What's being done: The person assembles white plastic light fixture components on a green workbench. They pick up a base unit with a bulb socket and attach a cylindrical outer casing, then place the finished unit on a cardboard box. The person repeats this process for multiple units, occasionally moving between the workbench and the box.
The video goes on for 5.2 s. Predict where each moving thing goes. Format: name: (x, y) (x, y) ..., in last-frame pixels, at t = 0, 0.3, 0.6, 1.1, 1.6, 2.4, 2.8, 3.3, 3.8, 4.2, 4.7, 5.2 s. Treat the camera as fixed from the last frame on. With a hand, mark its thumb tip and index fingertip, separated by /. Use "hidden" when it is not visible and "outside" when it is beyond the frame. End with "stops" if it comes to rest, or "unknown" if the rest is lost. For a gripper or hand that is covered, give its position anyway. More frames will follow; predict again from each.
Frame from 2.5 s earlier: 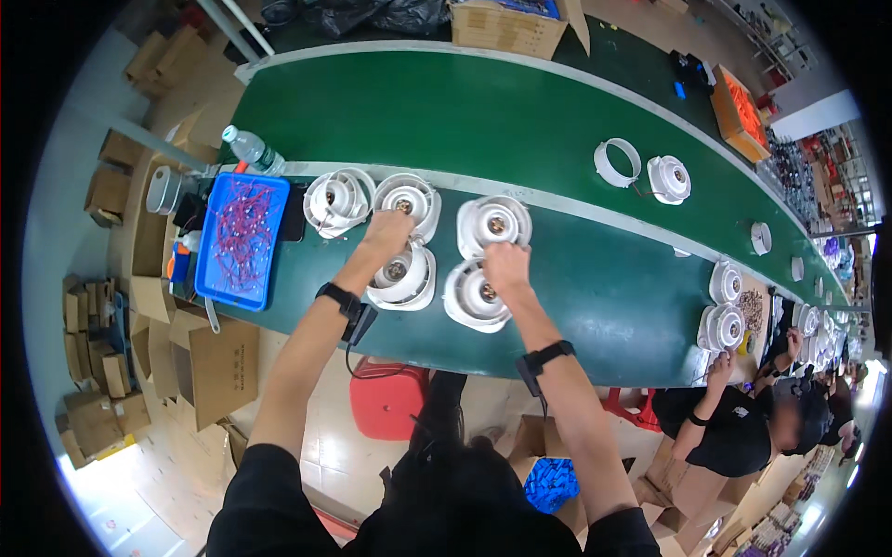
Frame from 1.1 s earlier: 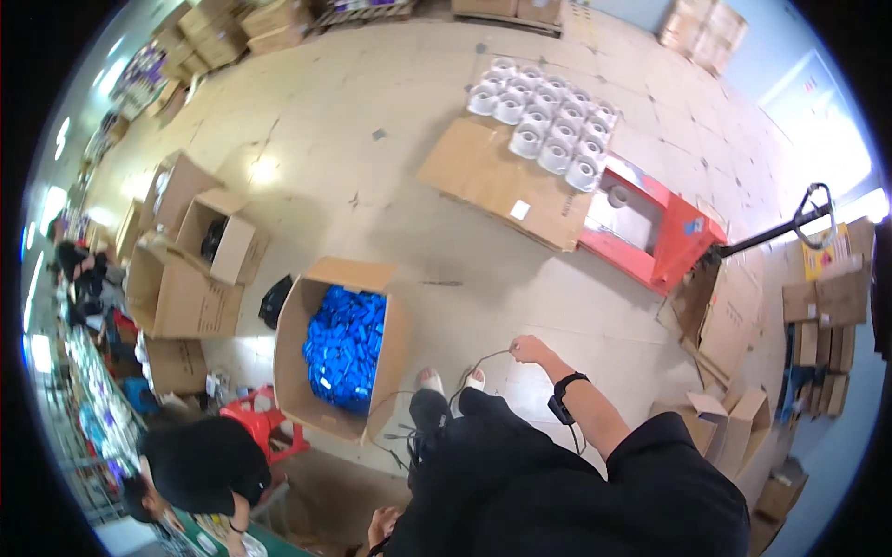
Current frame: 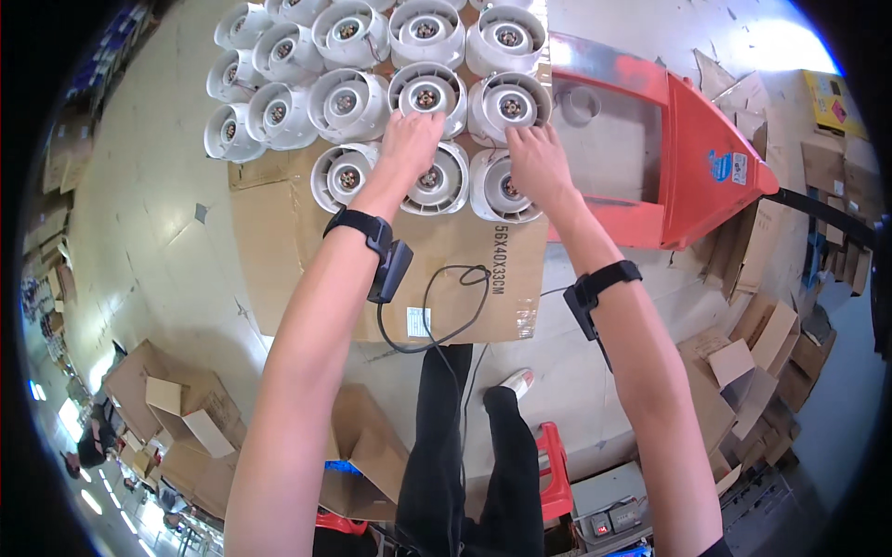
white motor base with casing: (426, 97) (424, 114) (415, 113) (412, 130) (597, 275) outside outside outside outside hidden hidden hidden
white motor base with casing: (429, 178) (431, 188) (430, 186) (432, 208) (527, 350) outside outside outside outside hidden hidden hidden
white motor base with casing: (510, 107) (502, 113) (492, 109) (524, 139) (703, 394) outside outside outside outside hidden hidden hidden
white motor base with casing: (507, 187) (505, 189) (501, 185) (516, 217) (630, 450) outside outside outside outside hidden hidden hidden
left hand: (422, 140)/(432, 127) (426, 151)/(430, 153) (432, 149)/(433, 154) (436, 163)/(438, 165) (439, 249)/(439, 236) (559, 511)/(574, 497) outside (519, 554)/(518, 553) (526, 555)/(526, 556) outside outside (431, 525)/(433, 518)
right hand: (522, 156)/(513, 135) (520, 161)/(514, 158) (524, 158)/(518, 156) (554, 185)/(551, 179) (596, 397)/(608, 388) outside outside outside outside (399, 543)/(396, 539) (417, 481)/(415, 471) (490, 456)/(489, 448)

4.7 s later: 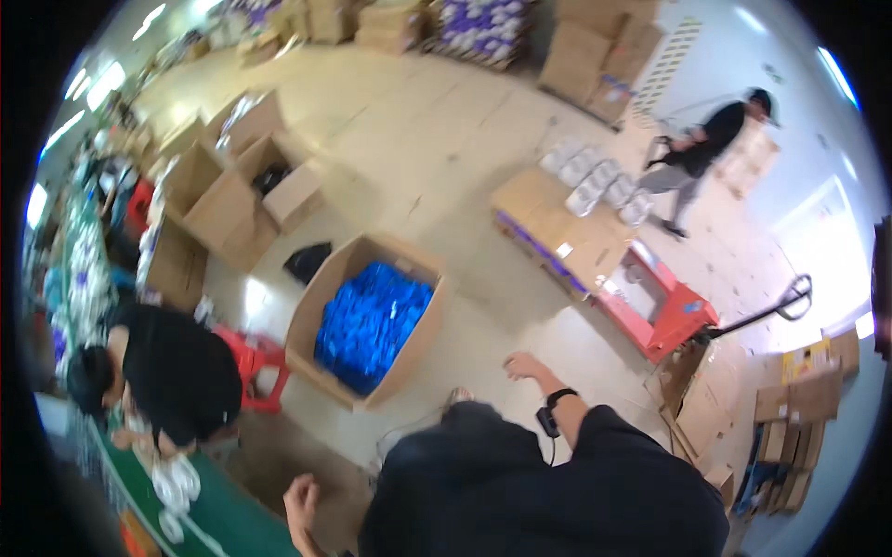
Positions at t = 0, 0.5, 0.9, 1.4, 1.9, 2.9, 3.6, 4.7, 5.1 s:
white motor base with casing: hidden hidden hidden (580, 170) (580, 170) (578, 175) (576, 175) (575, 191) (495, 270)
white motor base with casing: hidden hidden hidden (570, 179) (570, 179) (567, 179) (566, 179) (552, 161) (511, 213)
left hand: (312, 486)/(311, 480) (368, 456)/(372, 455) (407, 295)/(409, 295) (441, 228)/(442, 232) (478, 167)/(476, 170) (550, 160)/(553, 163) (548, 160)/(549, 162) (542, 150)/(545, 151) (585, 203)/(589, 208)
right hand: (506, 368)/(502, 367) (553, 400)/(547, 402) (559, 362)/(554, 363) (564, 294)/(560, 298) (574, 216)/(574, 218) (573, 177)/(573, 178) (571, 176)/(571, 178) (561, 173)/(565, 175) (494, 223)/(493, 227)

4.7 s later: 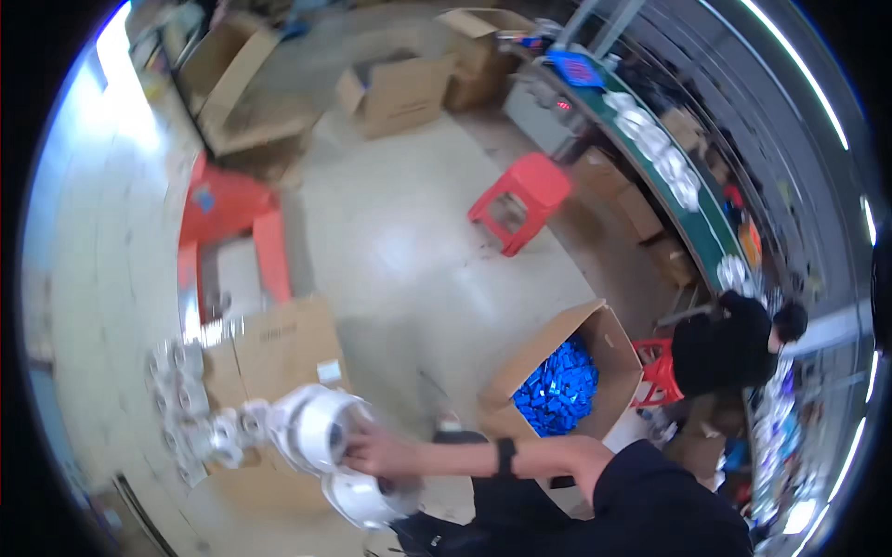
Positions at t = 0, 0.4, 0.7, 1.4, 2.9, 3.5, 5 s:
white motor base: hidden hidden (347, 248) (637, 143) (718, 171) stops
white cylindrical casing ring: hidden hidden (344, 241) (646, 127) (712, 161) (723, 160) (723, 160)
white motor base: hidden hidden (367, 313) (611, 178) (696, 173) (696, 173) (679, 139)
white cylindrical casing ring: hidden hidden (353, 310) (595, 171) (680, 179) (650, 165) (666, 136)
white motor base with casing: (321, 427) (636, 285) (687, 292) (709, 236) (695, 234) (697, 231) (715, 177)
white motor base with casing: (371, 493) (589, 356) (632, 330) (672, 251) (673, 229) (674, 228) (690, 207)
left hand: (293, 535)/(284, 531) (314, 397)/(301, 387) (337, 301)/(328, 293) (605, 157)/(608, 158) (683, 174)/(688, 180) (648, 157)/(646, 157) (658, 145)/(662, 146)
right hand: (353, 465)/(344, 460) (607, 346)/(610, 341) (644, 338)/(652, 322) (682, 267)/(685, 259) (677, 242)/(680, 245) (680, 243)/(682, 246) (703, 212)/(705, 213)

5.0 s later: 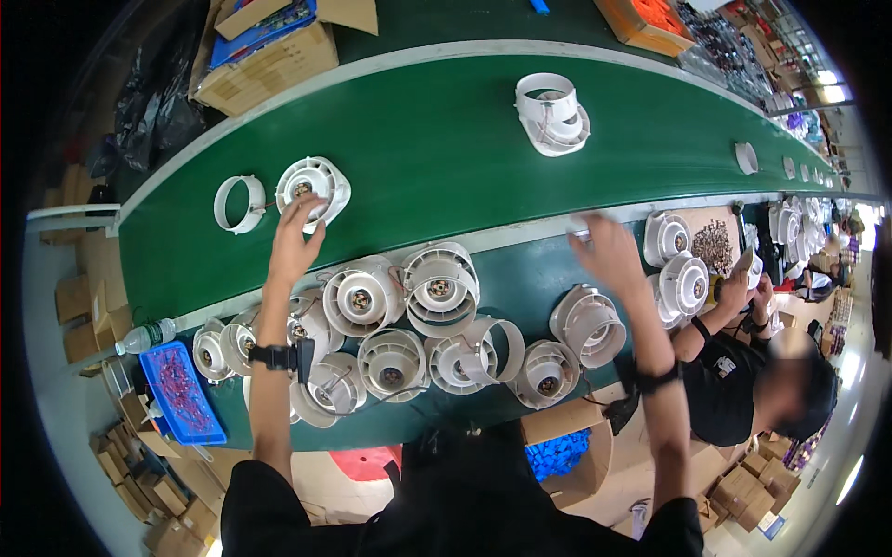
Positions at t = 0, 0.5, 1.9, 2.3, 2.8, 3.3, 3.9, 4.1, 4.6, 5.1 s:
white cylindrical casing ring: (546, 99) (478, 110) (558, 191) stops
white motor base: (312, 192) (399, 224) stops
left hand: (319, 221)/(322, 201) (316, 296)/(322, 286) (389, 413)/(398, 410) (387, 435)/(393, 429) (352, 485)/(353, 479) unknown
right hand: (573, 238)/(579, 221) (529, 145)/(527, 144) (602, 332)/(607, 326) (593, 340)/(575, 338) (561, 361)/(559, 352) (564, 386)/(562, 385) (580, 393)/(577, 392) (579, 382)/(573, 384) (602, 367)/(598, 367) (521, 401)/(519, 398)

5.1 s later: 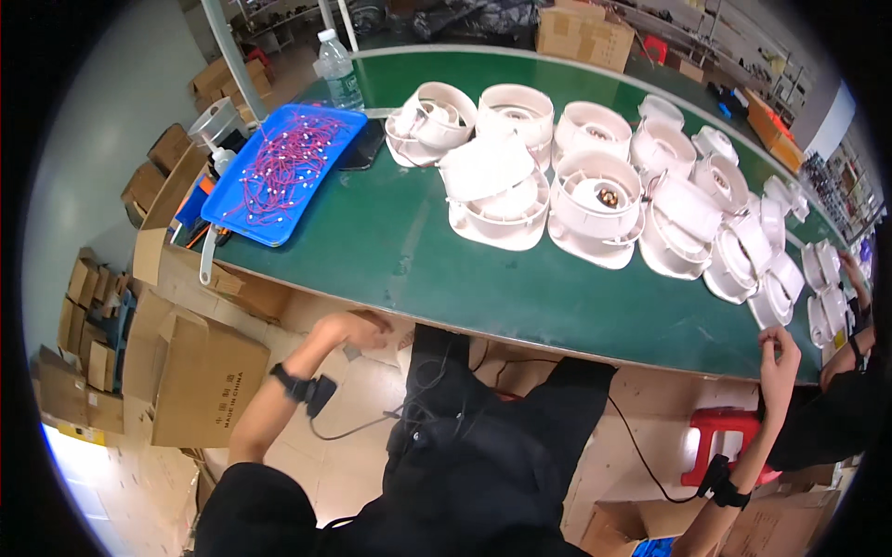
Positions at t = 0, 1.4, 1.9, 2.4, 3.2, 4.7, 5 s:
white cylindrical casing ring: (516, 110) (516, 110) (516, 110) (516, 110) (536, 107) (507, 108) (507, 108)
white cylindrical casing ring: (488, 167) (488, 167) (488, 167) (488, 167) (488, 167) (479, 138) (580, 18)
white motor base: (425, 130) (425, 130) (442, 126) (498, 13) (593, 74) stops
white cylindrical casing ring: (440, 111) (462, 76) (521, 61) stops
left hand: (383, 346)/(384, 333) (437, 81)/(429, 86) (430, 165)/(429, 113) (491, 23)/outside (529, 111)/(526, 106) (450, 111)/(453, 102) (504, 260)/(512, 202)
right hand: (771, 338)/(767, 339) (632, 142)/(602, 111) (676, 134)/(647, 98) (681, 139)/(655, 103) (663, 131)/(638, 100) (527, 149)/(500, 96) (628, 36)/(618, 35)

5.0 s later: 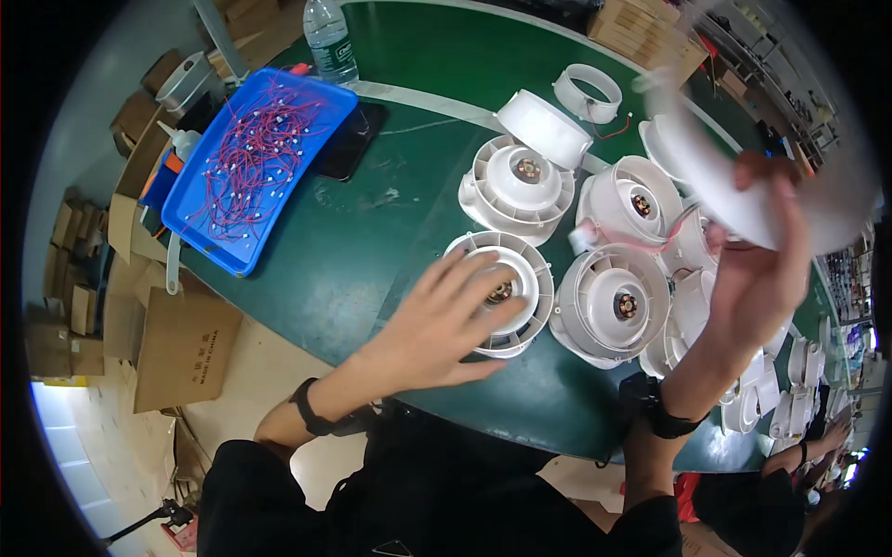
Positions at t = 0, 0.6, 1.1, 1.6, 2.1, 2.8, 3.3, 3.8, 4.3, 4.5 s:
white cylindrical casing ring: (545, 128) (545, 128) (545, 128) (545, 128) (545, 128) (545, 128) (545, 131) (523, 110) (502, 160) (521, 152)
white motor base: (498, 292) (354, 185) (450, 66) (500, 15) (500, 15) (500, 15) (500, 15) (500, 15) hidden hidden
white cylindrical casing ring: (746, 139) (584, 360) (624, 332) (640, 249) outside (356, 32) (410, 15) (410, 15) hidden hidden
left hand: (497, 353)/(524, 302) (366, 212)/(325, 148) (461, 85)/(467, 45) (518, 67)/(538, 60) (453, 15)/(456, 5) (385, 34)/(366, 22) (532, 144)/(550, 106) (552, 71)/(545, 63) (590, 72)/(576, 67) (591, 51)/(594, 20)
right hand: (780, 189)/(761, 158) (627, 381)/(623, 316) (631, 374)/(642, 300) (637, 343)/(654, 273) (702, 320)/(712, 239) (675, 301)/(673, 230) (672, 297)/(663, 228) (658, 237)/(663, 143) (537, 225)/(547, 168) (534, 226)/(541, 182)

